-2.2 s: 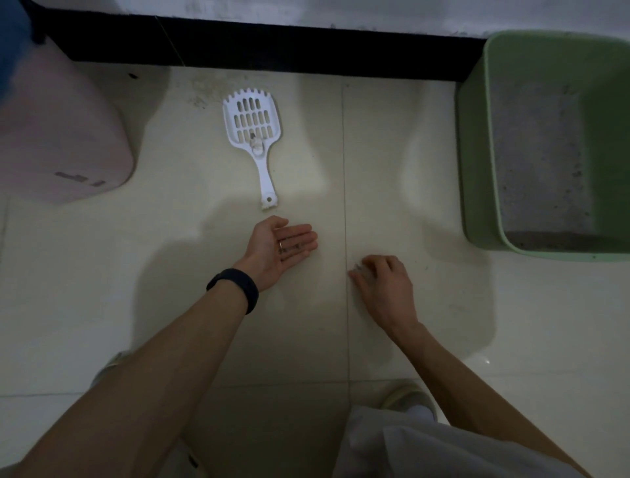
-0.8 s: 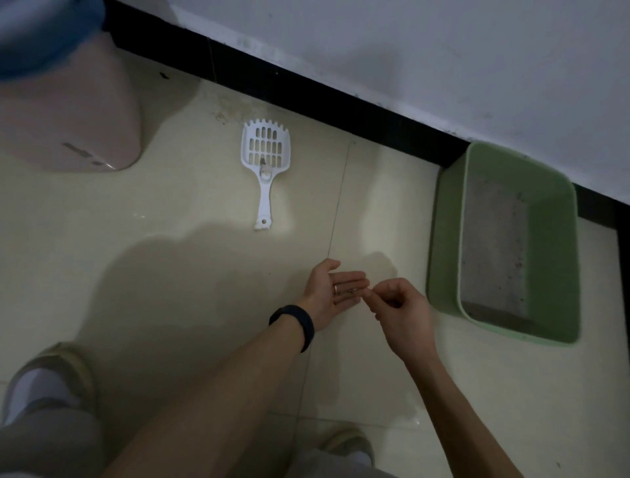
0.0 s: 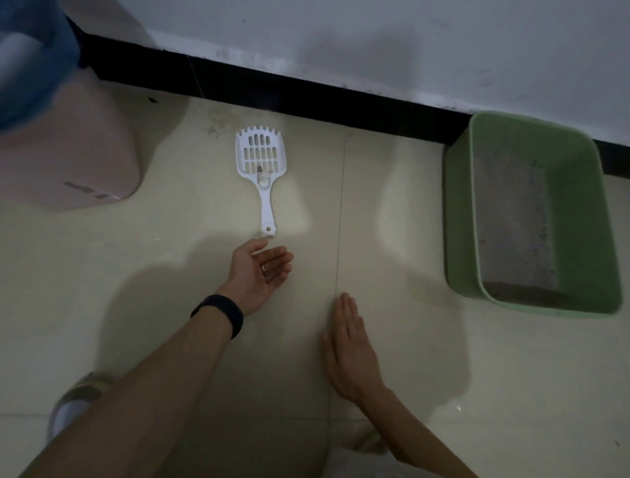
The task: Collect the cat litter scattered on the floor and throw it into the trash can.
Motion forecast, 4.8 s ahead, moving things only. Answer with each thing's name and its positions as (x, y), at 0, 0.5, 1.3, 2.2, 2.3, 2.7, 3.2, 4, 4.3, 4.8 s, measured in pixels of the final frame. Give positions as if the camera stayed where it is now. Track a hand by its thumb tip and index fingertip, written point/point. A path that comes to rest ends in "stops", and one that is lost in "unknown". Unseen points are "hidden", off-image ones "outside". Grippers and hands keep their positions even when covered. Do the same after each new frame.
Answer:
gray cat litter granules: (275, 268) (273, 272) (283, 279) (295, 281) (298, 284) (313, 300) (335, 303) (275, 280) (274, 278) (265, 275)
left hand: (270, 246)/(287, 253) (267, 250)/(287, 257) (277, 256)/(298, 263) (290, 259)/(311, 268) (293, 263)/(314, 271) (308, 279)/(330, 289) (327, 282)/(353, 293) (268, 258)/(292, 265) (267, 257)/(290, 262) (257, 253)/(281, 259)
right hand: (326, 332)/(339, 300) (328, 327)/(337, 294) (339, 335)/(354, 300) (346, 318)/(348, 311) (347, 317)/(350, 312) (373, 294)/(371, 296) (359, 293)/(364, 293) (360, 300)/(380, 273) (332, 332)/(344, 299) (324, 334)/(341, 299)

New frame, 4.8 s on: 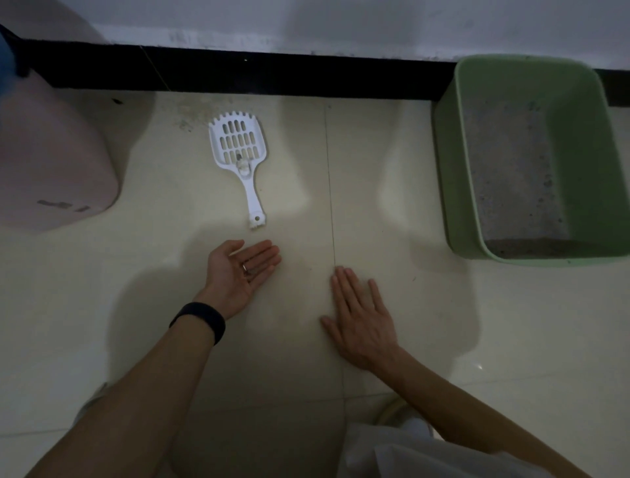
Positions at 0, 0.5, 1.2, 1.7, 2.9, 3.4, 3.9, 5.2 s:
gray cat litter granules: (259, 265) (273, 267) (270, 266) (269, 267) (296, 273) (300, 274) (319, 290) (291, 277)
left hand: (247, 245)/(273, 247) (263, 247)/(288, 250) (260, 247)/(286, 249) (259, 247)/(285, 249) (289, 252)/(313, 258) (295, 252)/(320, 257) (313, 267)/(338, 274) (284, 256)/(308, 260)
right hand: (328, 316)/(341, 279) (358, 263)/(374, 234) (329, 303)/(341, 271) (338, 315)/(346, 282) (346, 298)/(366, 281) (367, 294)/(365, 294) (364, 271)/(361, 277) (363, 293)/(366, 291)

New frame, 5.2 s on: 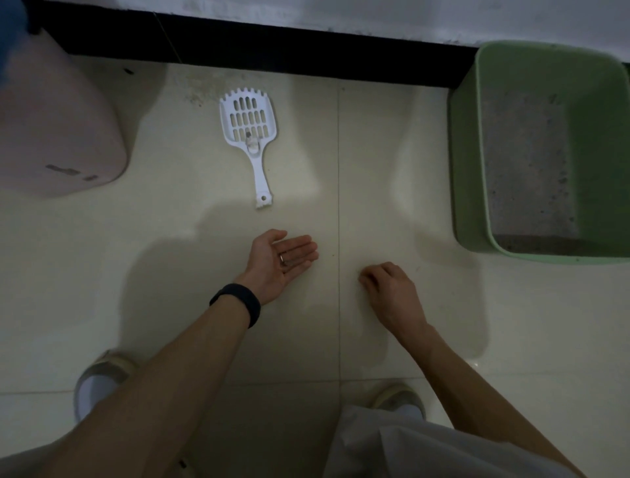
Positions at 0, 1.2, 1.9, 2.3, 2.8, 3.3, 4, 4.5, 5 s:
gray cat litter granules: (294, 258) (321, 267) (298, 260) (300, 257) (309, 264) (330, 273) (288, 258) (302, 261) (309, 269)
left hand: (289, 237)/(312, 243) (314, 245)/(341, 254) (293, 238)/(318, 244) (294, 236)/(319, 242) (306, 242)/(330, 249) (324, 250)/(350, 260) (282, 238)/(307, 243) (297, 240)/(322, 247) (306, 246)/(331, 254)
right hand: (366, 280)/(368, 277) (366, 253)/(373, 256) (366, 277)/(367, 274) (363, 274)/(363, 268) (367, 271)/(371, 273) (353, 262)/(346, 255) (365, 291)/(366, 269) (355, 295)/(362, 278) (361, 294)/(363, 296)

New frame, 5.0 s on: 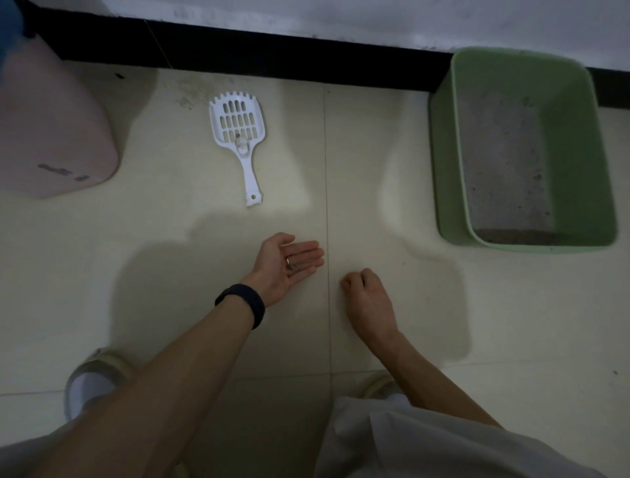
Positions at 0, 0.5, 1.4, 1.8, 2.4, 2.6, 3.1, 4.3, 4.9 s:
gray cat litter granules: (298, 263) (312, 263) (260, 243) (278, 245) (290, 271) (294, 274) (230, 249) (267, 272) (261, 260)
left hand: (295, 241)/(320, 249) (306, 240)/(331, 249) (253, 224)/(276, 227) (272, 225)/(296, 229) (285, 250)/(310, 260) (288, 250)/(314, 259) (221, 231)/(247, 231) (261, 252)/(287, 260) (256, 242)/(279, 247)
right hand: (350, 289)/(352, 290) (345, 232)/(350, 253) (354, 275)/(357, 254) (348, 305)/(352, 285) (330, 265)/(334, 275) (314, 271)/(298, 251) (324, 272)/(326, 248) (299, 260)/(301, 259) (326, 253)/(323, 236)

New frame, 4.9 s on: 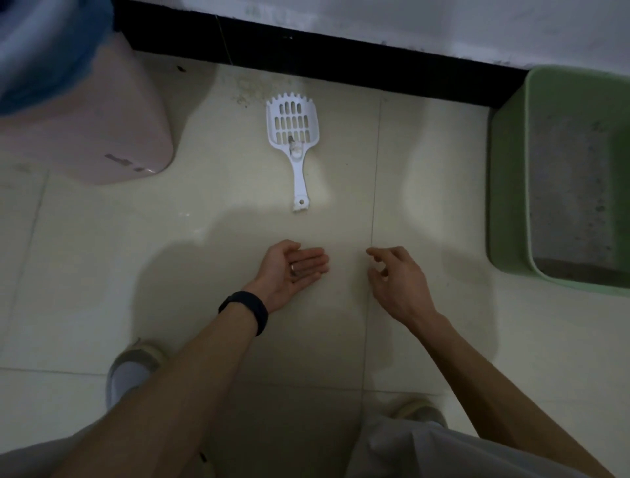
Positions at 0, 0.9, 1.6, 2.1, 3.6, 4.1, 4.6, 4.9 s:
gray cat litter granules: (305, 268) (289, 269) (279, 267) (266, 269) (290, 271) (300, 274) (330, 275) (340, 260)
left hand: (301, 249)/(324, 256) (285, 249)/(309, 256) (273, 250)/(298, 254) (258, 251)/(283, 254) (286, 251)/(310, 257) (296, 254)/(320, 262) (325, 253)/(349, 262) (339, 240)/(362, 251)
right hand: (371, 267)/(368, 249) (353, 264)/(354, 266) (328, 254)/(325, 241) (316, 254)/(320, 254) (339, 318)/(343, 292) (337, 298)/(337, 297) (372, 259)/(377, 274) (357, 261)/(354, 248)

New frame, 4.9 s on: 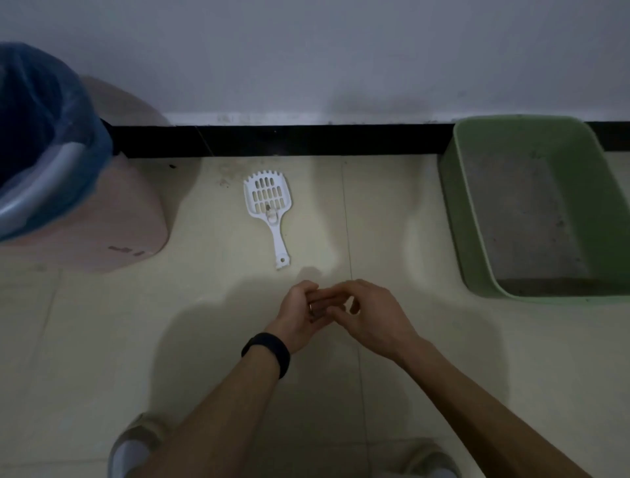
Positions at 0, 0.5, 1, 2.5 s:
gray cat litter granules: (320, 309) (253, 235) hidden hidden
left hand: (316, 289)/(339, 296) (265, 218)/(262, 225) outside outside
right hand: (332, 307)/(329, 295) (292, 232)/(289, 235) (55, 123)/(61, 118) outside/(31, 129)

